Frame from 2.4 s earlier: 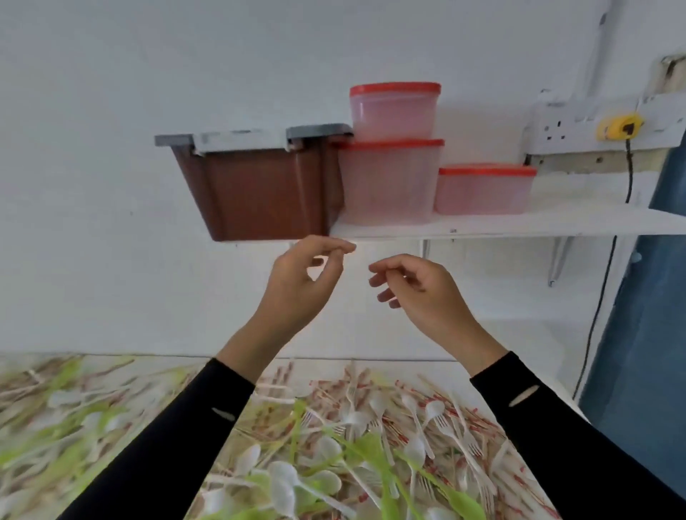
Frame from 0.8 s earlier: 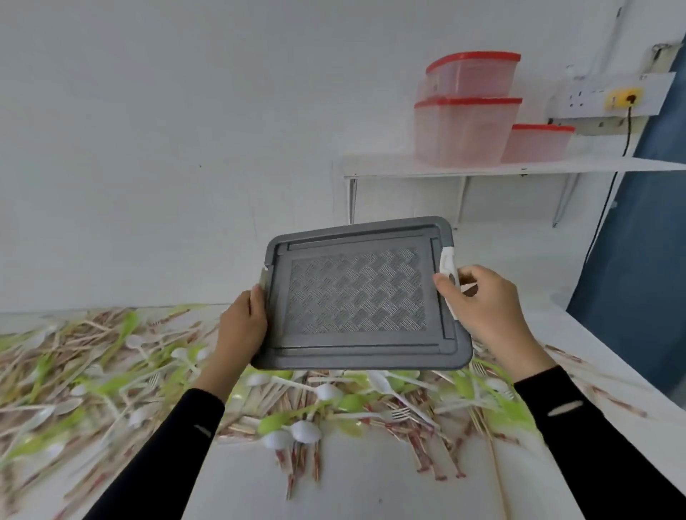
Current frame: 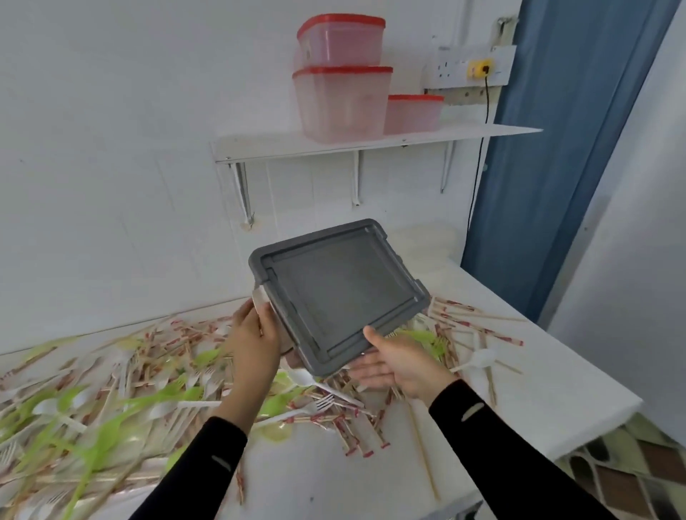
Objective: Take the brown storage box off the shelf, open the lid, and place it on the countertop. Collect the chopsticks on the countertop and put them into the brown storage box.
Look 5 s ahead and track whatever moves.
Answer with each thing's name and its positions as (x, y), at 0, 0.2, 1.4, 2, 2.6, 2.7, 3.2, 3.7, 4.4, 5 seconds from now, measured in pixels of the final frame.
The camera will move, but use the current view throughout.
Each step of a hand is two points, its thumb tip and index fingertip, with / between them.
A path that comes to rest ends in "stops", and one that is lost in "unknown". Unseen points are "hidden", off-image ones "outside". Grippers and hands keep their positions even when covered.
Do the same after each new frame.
brown storage box: (289, 345) (326, 303) (471, 242) (569, 320) (567, 347) (578, 353) stops
grey plastic box lid: (339, 292) (378, 248) (519, 333) (545, 425) stops
bunch of wooden chopsticks: hidden hidden hidden hidden hidden hidden (423, 433) (418, 441) (402, 303) (393, 324)
left hand: (259, 302)/(275, 322) (289, 286)/(294, 294) (435, 261)/(447, 267) (546, 333)/(559, 331) (494, 337)/(523, 353) (485, 338)/(508, 349) (401, 388)/(420, 381) (413, 423)/(423, 427) (403, 311)/(402, 312) (386, 336)/(386, 335)
right hand: (362, 327)/(356, 351) (424, 258)/(415, 260) (568, 312)/(572, 303) (623, 327)/(619, 317) (643, 346)/(648, 329) (639, 333)/(648, 314) (466, 383)/(454, 378) (464, 426)/(454, 409) (456, 364)/(449, 364) (436, 351)/(449, 345)

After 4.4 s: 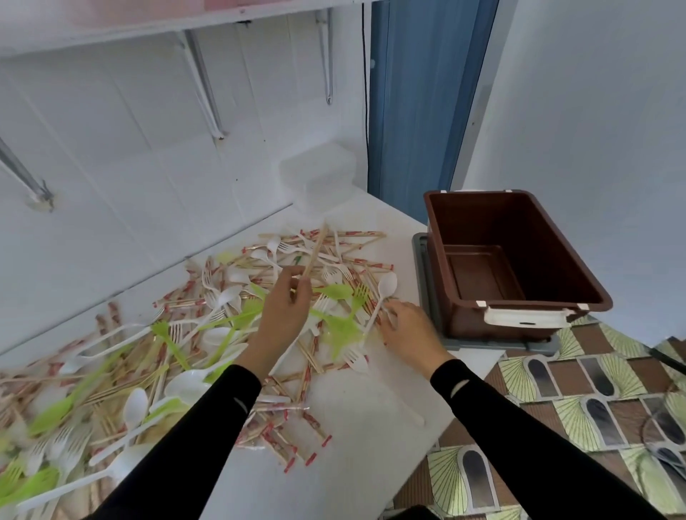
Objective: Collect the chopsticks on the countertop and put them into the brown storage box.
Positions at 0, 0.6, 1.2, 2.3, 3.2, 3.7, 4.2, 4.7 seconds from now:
bunch of wooden chopsticks: (308, 268) (306, 289) (337, 278) (306, 270) (310, 224) (295, 234) (261, 185) (285, 237)
bunch of wooden chopsticks: (386, 316) (373, 311) (384, 314) (360, 274) (340, 216) (330, 258) (332, 240) (334, 246)
left hand: (312, 276)/(312, 276) (301, 303)/(302, 302) (350, 283)/(335, 278) (326, 283)/(332, 292) (313, 235)/(303, 233) (299, 244)/(289, 244) (265, 198)/(267, 205) (293, 252)/(283, 251)
right hand: (385, 316)/(378, 317) (361, 305)/(373, 292) (386, 300)/(389, 285) (365, 284)/(368, 262) (343, 219)/(343, 229) (311, 262)/(328, 270) (321, 246)/(323, 229) (333, 249)/(330, 239)

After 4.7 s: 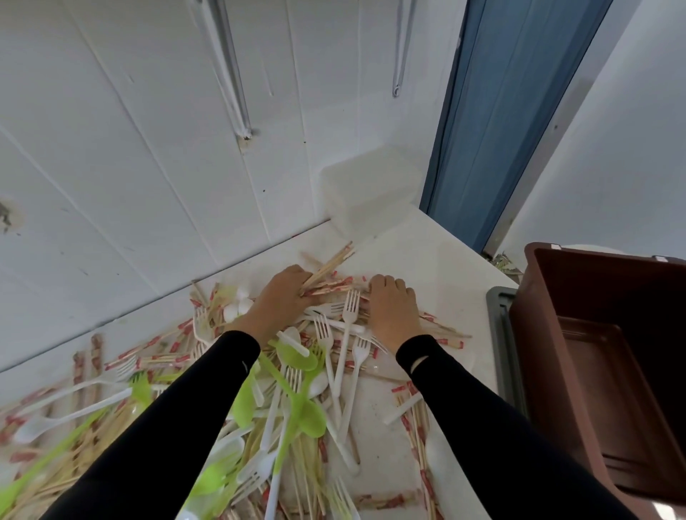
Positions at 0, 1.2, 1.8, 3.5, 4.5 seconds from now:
bunch of wooden chopsticks: (318, 276) (269, 244) (338, 310) (584, 372) (577, 367)
bunch of wooden chopsticks: (381, 292) (398, 300) (481, 333) (644, 402) (640, 379)
left hand: (326, 295)/(313, 288) (290, 231)/(293, 233) (360, 313)/(364, 311) (583, 386)/(552, 358) (572, 409)/(580, 349)
right hand: (380, 297)/(376, 281) (381, 307)/(386, 342) (451, 274)/(448, 289) (630, 404)/(614, 390) (610, 401)/(586, 376)

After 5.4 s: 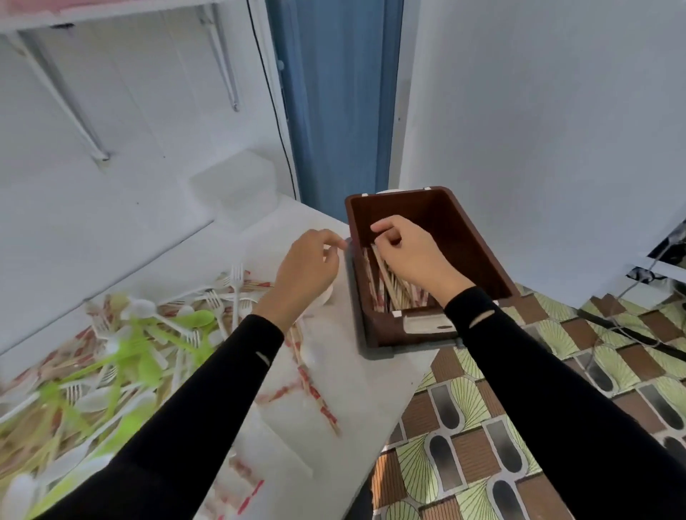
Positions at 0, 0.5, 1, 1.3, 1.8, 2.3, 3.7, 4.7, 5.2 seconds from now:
bunch of wrapped chopsticks: hidden (270, 290) (276, 291) (283, 294) (277, 296) (269, 271) (188, 304) (114, 379) (168, 491)
bunch of wrapped chopsticks: (309, 381) (309, 381) (309, 383) (298, 344) (292, 345) (297, 293) (257, 328) (234, 342) (234, 431)
left hand: (334, 242)/(347, 243) (245, 319)/(253, 304) (270, 321)/(260, 288) (270, 301)/(275, 276) (262, 299)/(268, 292) (255, 279)/(256, 283) (204, 304)/(210, 299) (141, 391)/(162, 397) (188, 497)/(189, 458)
right hand: (382, 234)/(371, 228) (291, 322)/(282, 322) (278, 346)/(297, 331) (298, 350)/(296, 341) (302, 354)/(306, 352) (299, 307)/(295, 318) (257, 346)/(270, 348) (223, 345)/(204, 336) (235, 435)/(240, 428)

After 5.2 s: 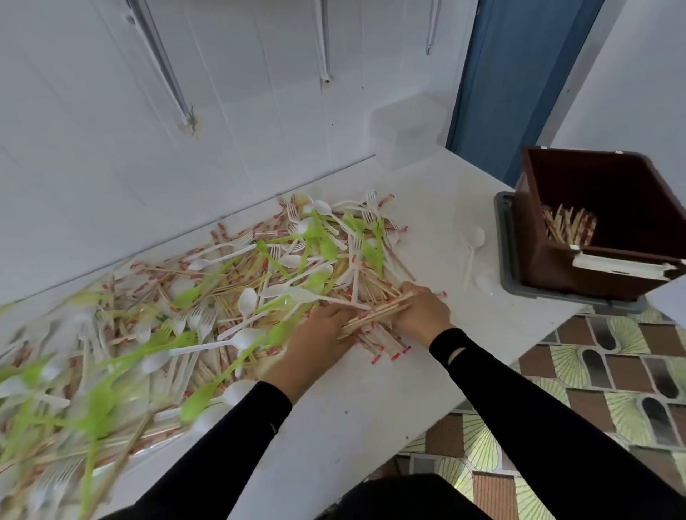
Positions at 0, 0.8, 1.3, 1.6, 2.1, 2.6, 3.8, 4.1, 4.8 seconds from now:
bunch of wrapped chopsticks: (348, 325) (321, 251) (297, 237) (321, 260) (292, 237) (284, 237) (285, 248) (299, 246) (431, 142)
bunch of wrapped chopsticks: (394, 306) (446, 205) (399, 251) (395, 270) (371, 279) (366, 280) (403, 301) (433, 290) (535, 200)
left hand: (359, 335)/(359, 313) (325, 260)/(329, 261) (318, 238)/(320, 242) (337, 276)/(335, 264) (309, 248)/(314, 257) (301, 246)/(307, 255) (303, 253)/(317, 267) (322, 245)/(323, 259) (439, 135)/(441, 136)
right hand: (394, 309)/(399, 305) (427, 224)/(425, 234) (392, 264)/(391, 277) (383, 272)/(391, 285) (366, 287)/(380, 292) (366, 283)/(372, 288) (383, 295)/(385, 304) (410, 280)/(406, 288) (513, 170)/(497, 186)

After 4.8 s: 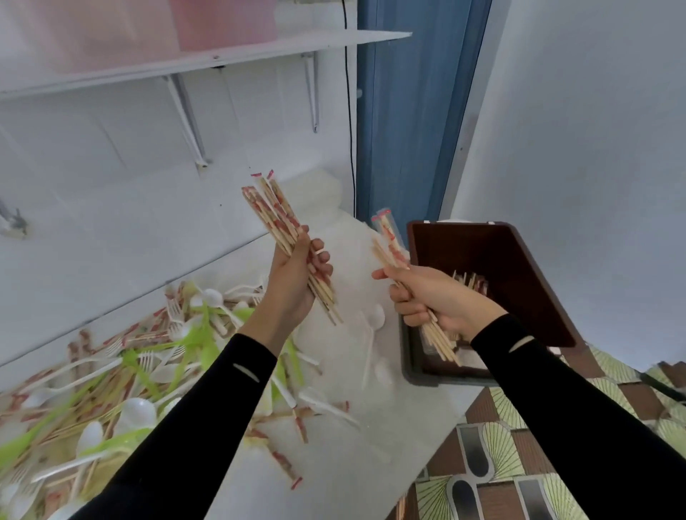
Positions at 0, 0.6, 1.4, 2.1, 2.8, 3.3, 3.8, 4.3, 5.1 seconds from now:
bunch of wrapped chopsticks: (292, 244) (433, 232) (437, 301) (441, 311) stops
bunch of wrapped chopsticks: (414, 289) (483, 273) (468, 306) (479, 303) stops
few wrapped chopsticks: hidden hidden hidden (275, 453) (275, 453) (263, 447) (280, 412) (259, 390) (172, 289)
wrapped pair of chopsticks: hidden hidden hidden hidden (297, 419) (299, 419) (307, 403) (293, 370) (269, 279)
left hand: (305, 232)/(308, 232) (441, 221)/(445, 220) (457, 295)/(442, 274) (366, 296)/(383, 290) (262, 456)/(263, 442) (241, 445)/(249, 438) (275, 425)/(278, 410) (244, 393)/(259, 381) (184, 307)/(183, 291)
right hand: (384, 263)/(374, 278) (476, 243)/(464, 252) (473, 316)/(466, 303) (438, 269)/(424, 261) (328, 390)/(320, 384) (314, 398)/(305, 390) (304, 389)/(296, 387) (286, 365)/(276, 365) (284, 289)/(279, 296)

